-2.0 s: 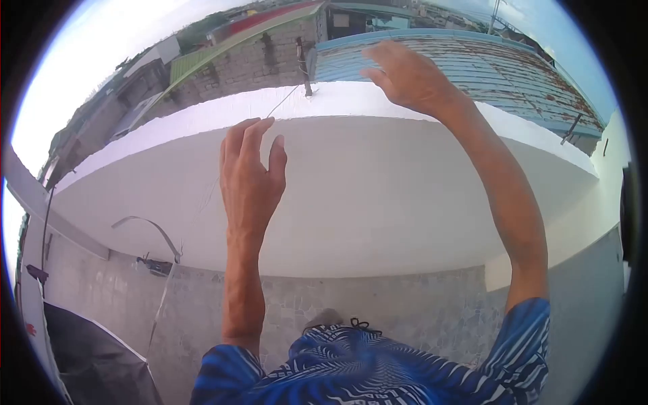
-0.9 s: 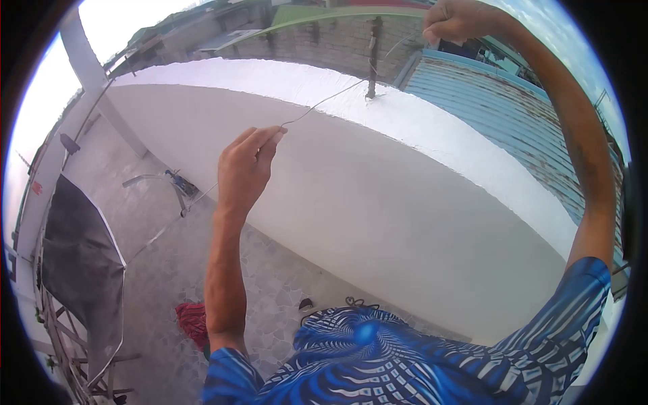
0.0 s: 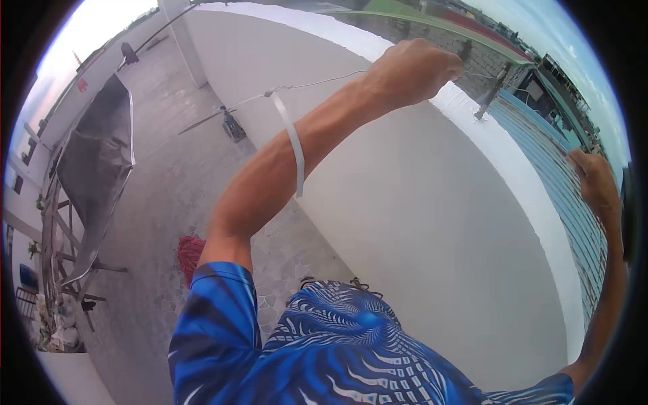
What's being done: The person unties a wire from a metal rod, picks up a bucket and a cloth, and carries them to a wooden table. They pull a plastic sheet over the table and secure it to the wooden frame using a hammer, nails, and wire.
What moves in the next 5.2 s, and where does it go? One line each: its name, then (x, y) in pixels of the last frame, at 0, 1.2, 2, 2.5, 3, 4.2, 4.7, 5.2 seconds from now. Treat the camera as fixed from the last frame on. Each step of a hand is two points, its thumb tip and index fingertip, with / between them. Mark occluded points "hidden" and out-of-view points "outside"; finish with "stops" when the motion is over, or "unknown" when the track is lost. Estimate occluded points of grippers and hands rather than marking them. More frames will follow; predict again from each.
thin metal wire: (349, 75) (378, 84) (410, 88) (416, 81) (416, 90) (421, 89) (467, 93) (417, 97)
dark grey plastic tarp: (96, 162) (90, 169) (71, 211) (74, 207) (86, 168) (92, 156) stops
left hand: (447, 76)/(454, 76) (446, 94)/(450, 98) (493, 90)/(477, 109) (492, 88)/(480, 84) (494, 93)/(490, 85) (483, 97)/(485, 83) (475, 121)/(487, 75) (285, 295)/(282, 282)
right hand: (576, 161)/(577, 163) (581, 274)/(579, 266) (545, 109)/(542, 107) (516, 85)/(519, 86) (586, 231)/(588, 234) (348, 200)/(344, 181) (388, 285)/(383, 264) (383, 328)/(386, 325)

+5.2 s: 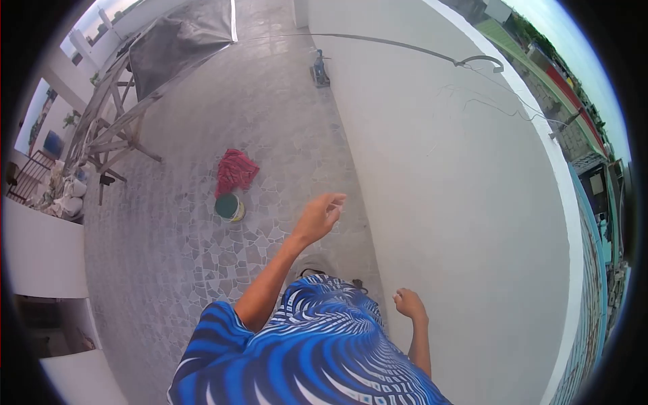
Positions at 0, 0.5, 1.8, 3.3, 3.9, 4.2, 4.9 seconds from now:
left hand: (341, 210)/(343, 198) (221, 238)/(222, 234) unknown
right hand: (396, 295)/(398, 296) (329, 260)/(332, 256) (81, 60)/(73, 63) (270, 141)/(271, 142) (221, 124)/(224, 128) (245, 127)/(247, 131) (170, 147)/(174, 149)

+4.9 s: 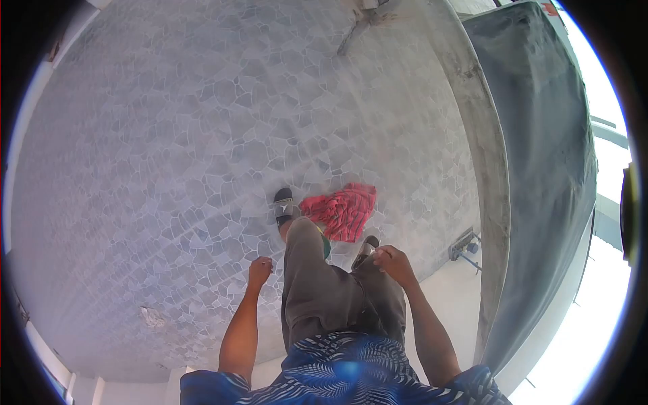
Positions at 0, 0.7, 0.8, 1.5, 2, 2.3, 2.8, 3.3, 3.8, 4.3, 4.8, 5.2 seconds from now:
red striped cloth: (342, 211) (338, 210) (340, 210) (415, 152) (393, 167) (382, 170) stops
green paint can: (325, 245) (311, 235) (312, 235) (324, 236) (342, 223) stops
left hand: (269, 260)/(270, 260) (285, 206)/(283, 207) (284, 206)/(282, 206) (312, 232)/(305, 230) (339, 237)/(329, 232) (322, 255)/(312, 251) (285, 293)/(281, 289) (209, 262)/(208, 256) outside unknown
right hand: (381, 253)/(376, 251) (346, 202)/(342, 187) (347, 203)/(341, 189) (441, 169)/(440, 164) (437, 177)/(439, 173) (412, 191)/(412, 190) (293, 206)/(294, 203) (319, 197)/(317, 192) (352, 154)/(355, 154) (340, 184)/(339, 185) (162, 149)/(165, 153) (136, 152)/(142, 153)

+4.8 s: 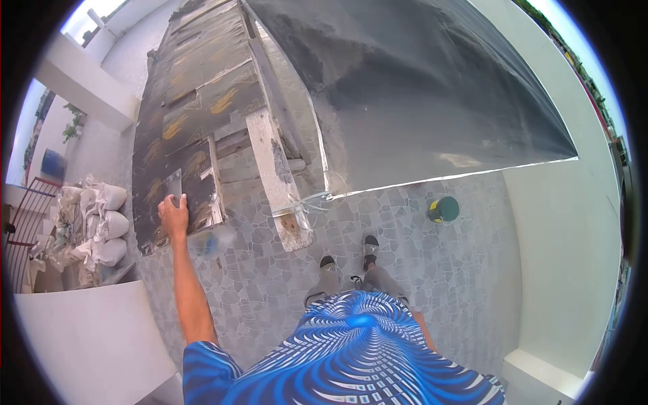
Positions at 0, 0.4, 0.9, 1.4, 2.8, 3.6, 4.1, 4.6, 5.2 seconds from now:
dark grey plastic tarp: (415, 86) (415, 86) (415, 86) (415, 86) (420, 74) (413, 103) (403, 118) (398, 113) (401, 108)
flat rectangular metal scraper: (173, 186) (172, 186) (173, 204) (294, 321) (397, 377) (393, 337) (384, 344) (383, 338) (358, 299)
left hand: (184, 197)/(171, 195) (181, 195)/(162, 193) (181, 217)/(158, 209) (287, 336)/(282, 302) (335, 161)/(323, 159) (330, 170)/(324, 177) (334, 201)/(327, 212) (331, 212)/(330, 218) (337, 203)/(336, 209)
right hand: (405, 315)/(405, 314) (407, 328)/(404, 327) (387, 359)/(385, 357) (337, 347)/(331, 335) (399, 380)/(396, 376) (396, 340)/(391, 340) (387, 347)/(382, 349) (386, 340)/(382, 341) (361, 303)/(363, 298)

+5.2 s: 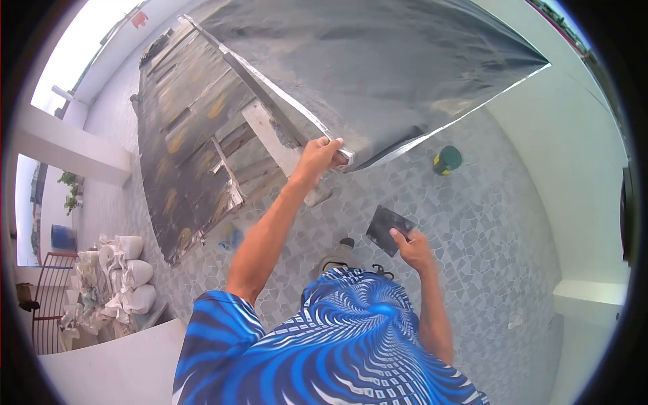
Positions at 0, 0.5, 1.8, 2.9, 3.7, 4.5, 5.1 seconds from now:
dark grey plastic tarp: (370, 66) (378, 69) (372, 62) (362, 47) (373, 77) (359, 85) (358, 77)
flat rectangular metal scraper: (390, 230) (400, 244) (408, 254) (369, 163) (361, 182) stops
pale tie cord: (316, 165) (316, 165) (316, 165) (316, 165) (316, 165) (316, 165) (315, 178)
left hand: (340, 140)/(341, 147) (337, 151)/(338, 160) (357, 173)/(352, 167) (345, 173)/(348, 165) (310, 124)/(311, 135) (312, 146)/(302, 154) (292, 181)/(292, 170)
right hand: (394, 232)/(394, 230) (404, 244)/(407, 256) (412, 252)/(420, 271) (382, 161)/(369, 150) (376, 178)/(365, 170) (375, 178)/(362, 174) (372, 177)/(361, 174)

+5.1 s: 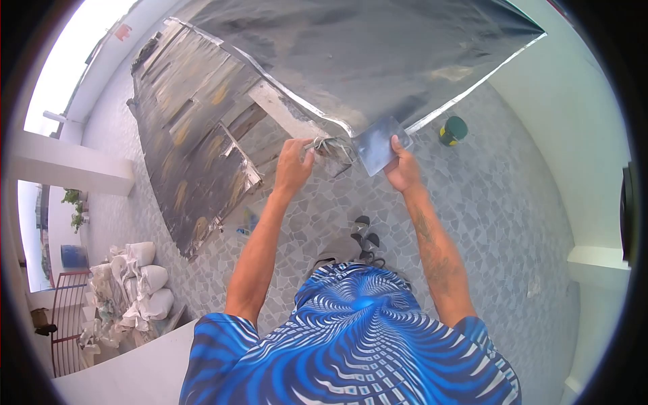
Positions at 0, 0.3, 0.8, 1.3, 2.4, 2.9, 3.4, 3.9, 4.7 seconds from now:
flat rectangular metal scraper: (381, 146) (387, 129) (273, 192) (195, 187) stops
pale tie cord: (332, 150) (337, 135) (337, 135) (340, 136) (331, 134) (328, 127) (331, 132) (337, 151) (333, 194)
left hand: (312, 151)/(311, 141) (304, 178)/(302, 169) (262, 187)/(265, 175) (187, 181)/(179, 172) (328, 113)/(321, 116) (334, 104)/(330, 102) (320, 127)/(319, 123) (326, 136)/(321, 128) (323, 158)/(313, 161)
right hand: (391, 141)/(379, 140) (401, 120)/(389, 117) (287, 184)/(289, 196) (353, 119)/(345, 125) (368, 112)/(364, 116) (337, 137)/(332, 137) (344, 133)/(336, 134) (355, 170)/(353, 171) (326, 221)/(324, 231)

